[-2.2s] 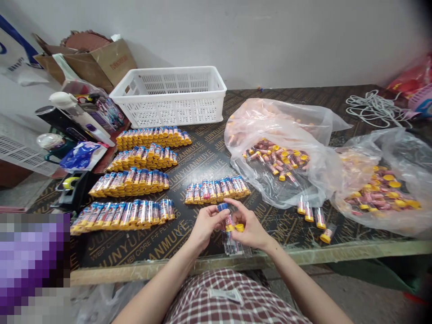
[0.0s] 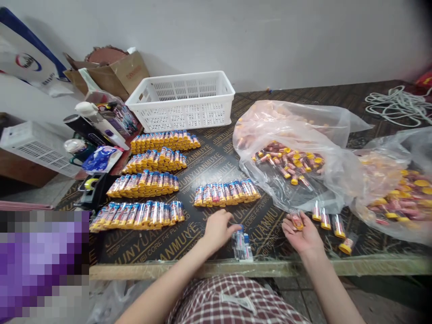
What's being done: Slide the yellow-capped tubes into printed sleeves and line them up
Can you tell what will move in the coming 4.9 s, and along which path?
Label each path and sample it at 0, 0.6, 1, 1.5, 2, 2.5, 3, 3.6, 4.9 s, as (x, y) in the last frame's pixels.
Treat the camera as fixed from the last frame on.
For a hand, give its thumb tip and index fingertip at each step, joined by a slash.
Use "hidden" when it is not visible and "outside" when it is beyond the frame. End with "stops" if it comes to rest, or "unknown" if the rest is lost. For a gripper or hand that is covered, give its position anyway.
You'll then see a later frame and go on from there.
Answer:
yellow-capped tube: (297, 221) (287, 223) (264, 215) (250, 216) (239, 221) (244, 233) (245, 231) (240, 228) hidden
blue-topped printed sleeve: hidden (237, 241) (231, 214) (225, 206) (230, 210) (241, 225) (241, 223) (237, 220) hidden
yellow-capped tube: (317, 212) (317, 212) (317, 212) (317, 212) (317, 212) (317, 212) (317, 212) (317, 212) (295, 220)
left hand: (238, 224)/(234, 223) (235, 235)/(234, 237) (234, 218)/(225, 208) (220, 199)/(219, 203) (235, 210)/(228, 202) (245, 220)/(246, 223) (244, 221)/(245, 223) (238, 215)/(236, 218) (237, 235)/(235, 241)
right hand: (295, 209)/(301, 221) (290, 204)/(289, 217) (267, 217)/(265, 210) (255, 227)/(255, 220) (249, 231)/(243, 217) (249, 241)/(243, 207) (246, 240)/(248, 204) (243, 240)/(252, 201) (287, 221)/(290, 219)

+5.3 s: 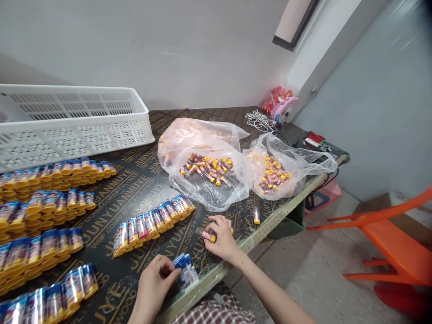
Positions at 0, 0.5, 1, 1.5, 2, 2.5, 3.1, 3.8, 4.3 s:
yellow-capped tube: (208, 236) (190, 229) (170, 243) (166, 257) (172, 266) (175, 259) hidden hidden hidden
blue-topped printed sleeve: (180, 264) (165, 236) (157, 237) (168, 245) (175, 253) (177, 248) (178, 196) hidden hidden
yellow-capped tube: (233, 210) (233, 210) (233, 210) (233, 210) (233, 210) (233, 210) (233, 210) (214, 221) (199, 230)
left hand: (182, 267)/(173, 275) (162, 236)/(160, 236) (151, 235)/(154, 239) (171, 243)/(172, 237) (179, 251)/(180, 243) (181, 246)/(182, 240) (186, 196)/(179, 190) (178, 263)/(177, 266) (173, 262)/(172, 265)
right hand: (208, 239)/(207, 234) (198, 230)/(195, 222) (190, 247)/(180, 237) (186, 253)/(179, 229) (189, 265)/(175, 232) (188, 262)/(179, 227) (203, 213)/(198, 202) (221, 236)/(216, 230) (206, 230)/(198, 225)

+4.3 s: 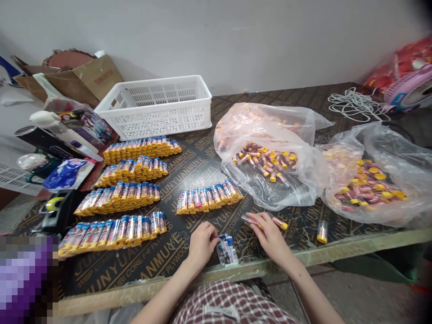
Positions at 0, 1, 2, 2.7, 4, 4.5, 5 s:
yellow-capped tube: (251, 221) (250, 217) (228, 224) (236, 240) hidden hidden hidden
blue-topped printed sleeve: (221, 245) (213, 211) (219, 213) (232, 229) hidden hidden hidden
yellow-capped tube: (279, 223) (279, 223) (279, 223) (279, 223) (268, 212) (271, 218) (244, 218)
blue-topped printed sleeve: hidden hidden hidden hidden (224, 233) (223, 228) (216, 216)
left hand: (217, 238)/(217, 240) (211, 212)/(206, 210) (222, 211)/(223, 206) (237, 227)/(236, 226) (227, 229)/(222, 226) (220, 223)/(211, 225) (216, 215)/(214, 216)
right hand: (254, 223)/(246, 216) (250, 229)/(247, 218) (239, 231)/(233, 213) (242, 247)/(236, 212) (259, 209)/(259, 199) (266, 219)/(268, 216) (250, 226)/(247, 216)

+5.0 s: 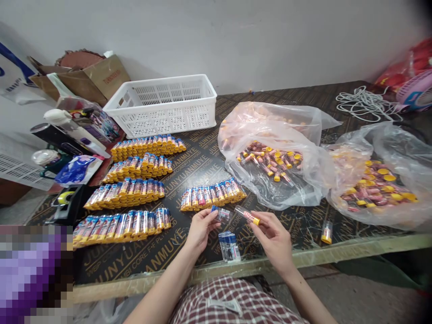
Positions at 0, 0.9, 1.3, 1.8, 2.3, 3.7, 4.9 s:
yellow-capped tube: (248, 216) (232, 225) (236, 235) (237, 235) (238, 235) hidden hidden
blue-topped printed sleeve: (220, 213) (223, 214) (233, 225) (234, 226) (234, 226) hidden hidden
yellow-capped tube: hidden hidden hidden hidden hidden (278, 177) (261, 205)
left hand: (220, 212)/(218, 213) (231, 216)/(228, 211) (240, 226)/(239, 229) (240, 227)/(241, 227) (241, 227)/(242, 227) (228, 239)/(225, 237) (221, 236)/(225, 242)
right hand: (253, 224)/(251, 213) (242, 233)/(236, 214) (243, 243)/(232, 210) (243, 244)/(236, 209) (243, 244)/(236, 208) (274, 177)/(282, 170) (265, 208)/(263, 201)

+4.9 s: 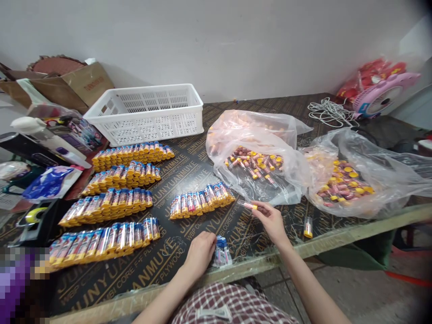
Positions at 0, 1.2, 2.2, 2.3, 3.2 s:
yellow-capped tube: (248, 206) (233, 216) (217, 226) (218, 229) (225, 241)
blue-topped printed sleeve: (219, 248) (208, 219) (208, 216) (212, 219) (222, 231)
left hand: (212, 241)/(216, 247) (211, 222)/(204, 212) (210, 213)/(209, 211) (214, 216)/(214, 217) (226, 228)/(226, 229)
right hand: (252, 209)/(251, 203) (239, 222)/(237, 215) (229, 235)/(220, 222) (229, 237)/(223, 215) (231, 250)/(225, 213)

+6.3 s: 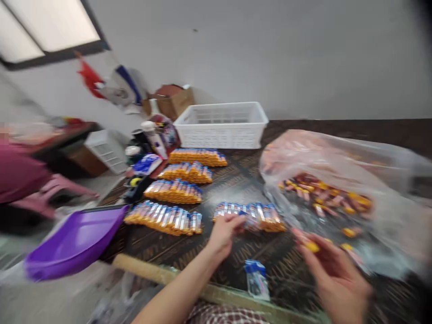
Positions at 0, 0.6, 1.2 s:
yellow-capped tube: (305, 240) (265, 239) (272, 264)
blue-topped printed sleeve: (247, 219) (254, 227) (269, 249)
left hand: (252, 220)/(248, 224) (251, 217)/(249, 221) (276, 251)/(274, 249)
right hand: (304, 254)/(308, 240) (277, 259)/(271, 244) (277, 276)/(273, 232)

